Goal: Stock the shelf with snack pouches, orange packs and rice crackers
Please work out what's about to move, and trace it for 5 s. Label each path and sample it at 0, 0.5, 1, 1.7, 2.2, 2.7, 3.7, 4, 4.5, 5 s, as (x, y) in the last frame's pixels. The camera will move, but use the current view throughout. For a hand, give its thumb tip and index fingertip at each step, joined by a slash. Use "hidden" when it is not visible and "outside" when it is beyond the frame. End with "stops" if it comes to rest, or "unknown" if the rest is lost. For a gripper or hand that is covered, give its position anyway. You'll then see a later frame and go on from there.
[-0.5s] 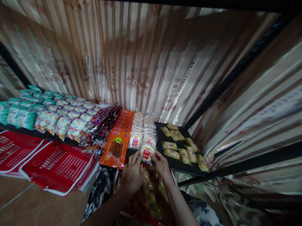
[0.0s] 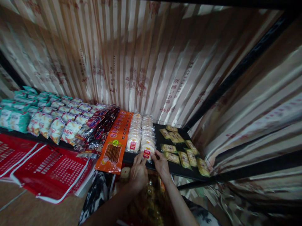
round rice cracker pack with red label: hidden hidden hidden hidden hidden (136, 186) (133, 171) (134, 164) (132, 151) (131, 149)
left hand: (143, 167)/(147, 157) (143, 168)/(147, 157) (144, 168)/(147, 158) (119, 196)/(125, 184) (122, 195)/(126, 187) (127, 193)/(128, 181) unknown
right hand: (152, 152)/(151, 151) (152, 153)/(153, 148) (153, 152)/(155, 147) (126, 198)/(124, 184) (128, 196)/(126, 187) (143, 186)/(139, 181) (139, 174)/(140, 167) (140, 164)/(139, 157) (137, 151)/(134, 144) (140, 153)/(138, 145)

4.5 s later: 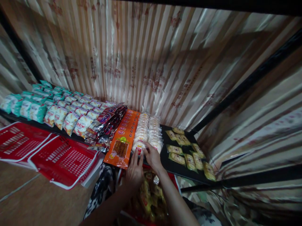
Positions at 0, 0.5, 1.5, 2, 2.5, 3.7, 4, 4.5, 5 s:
round rice cracker pack with red label: hidden hidden hidden hidden hidden (150, 186) (152, 178) (156, 161) (155, 154)
left hand: (139, 166)/(142, 153) (140, 163)/(142, 153) (139, 163)/(141, 153) (127, 189)/(131, 180) (124, 187)/(128, 183) unknown
right hand: (145, 149)/(142, 143) (148, 151)/(146, 143) (155, 165)/(151, 159) (134, 190)/(131, 182) (126, 195)/(123, 186) (157, 180)/(154, 173) (159, 179)/(158, 172) (160, 160)/(160, 156) (160, 155)/(160, 150)

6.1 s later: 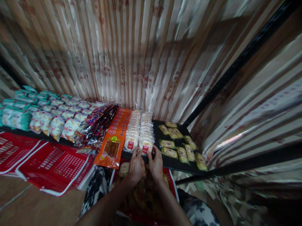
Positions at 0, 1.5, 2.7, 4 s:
round rice cracker pack with red label: (125, 168) hidden (137, 171) (131, 147)
right hand: (150, 151)/(153, 146) (134, 172)/(131, 168) (141, 170)/(141, 168) (146, 155)/(147, 148)

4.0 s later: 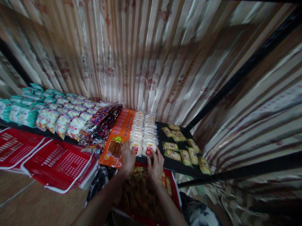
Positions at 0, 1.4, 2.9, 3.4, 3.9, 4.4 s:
round rice cracker pack with red label: hidden hidden (129, 187) (145, 183) (144, 183) (150, 170)
left hand: (132, 148)/(130, 141) (136, 150)/(132, 139) (133, 203)/(135, 188) (135, 190)/(135, 180) (138, 187)/(140, 178) (146, 167)/(146, 160)
right hand: (150, 157)/(151, 150) (150, 157)/(150, 150) (136, 188)/(132, 188) (151, 186)/(148, 182) (150, 188)/(150, 182) (154, 172)/(154, 166)

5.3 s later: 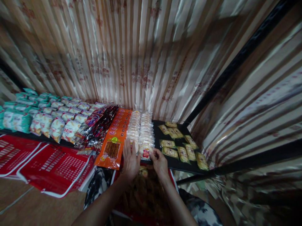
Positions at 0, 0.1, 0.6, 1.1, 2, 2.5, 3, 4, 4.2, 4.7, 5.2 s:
left hand: (138, 153)/(135, 141) (140, 153)/(139, 142) (143, 155)/(144, 144) unknown
right hand: (150, 152)/(151, 151) (150, 151)/(151, 150) (140, 160)/(137, 152) (126, 167)/(123, 163) (145, 154)/(146, 144) (149, 153)/(154, 142) (144, 122)/(145, 117) (143, 115)/(144, 112) (137, 115)/(138, 112) (135, 114)/(136, 113) (140, 110)/(139, 109)

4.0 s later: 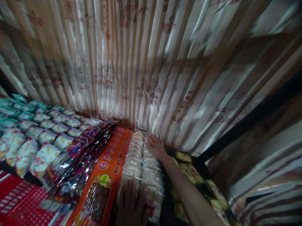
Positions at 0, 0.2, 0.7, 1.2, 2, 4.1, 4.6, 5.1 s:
left hand: (150, 206)/(146, 188) (150, 206)/(146, 187) (149, 203)/(146, 186) (149, 204)/(147, 185) outside unknown
right hand: (146, 142)/(147, 136) (138, 141)/(139, 135) (135, 139)/(136, 135) (142, 135)/(141, 131) outside unknown

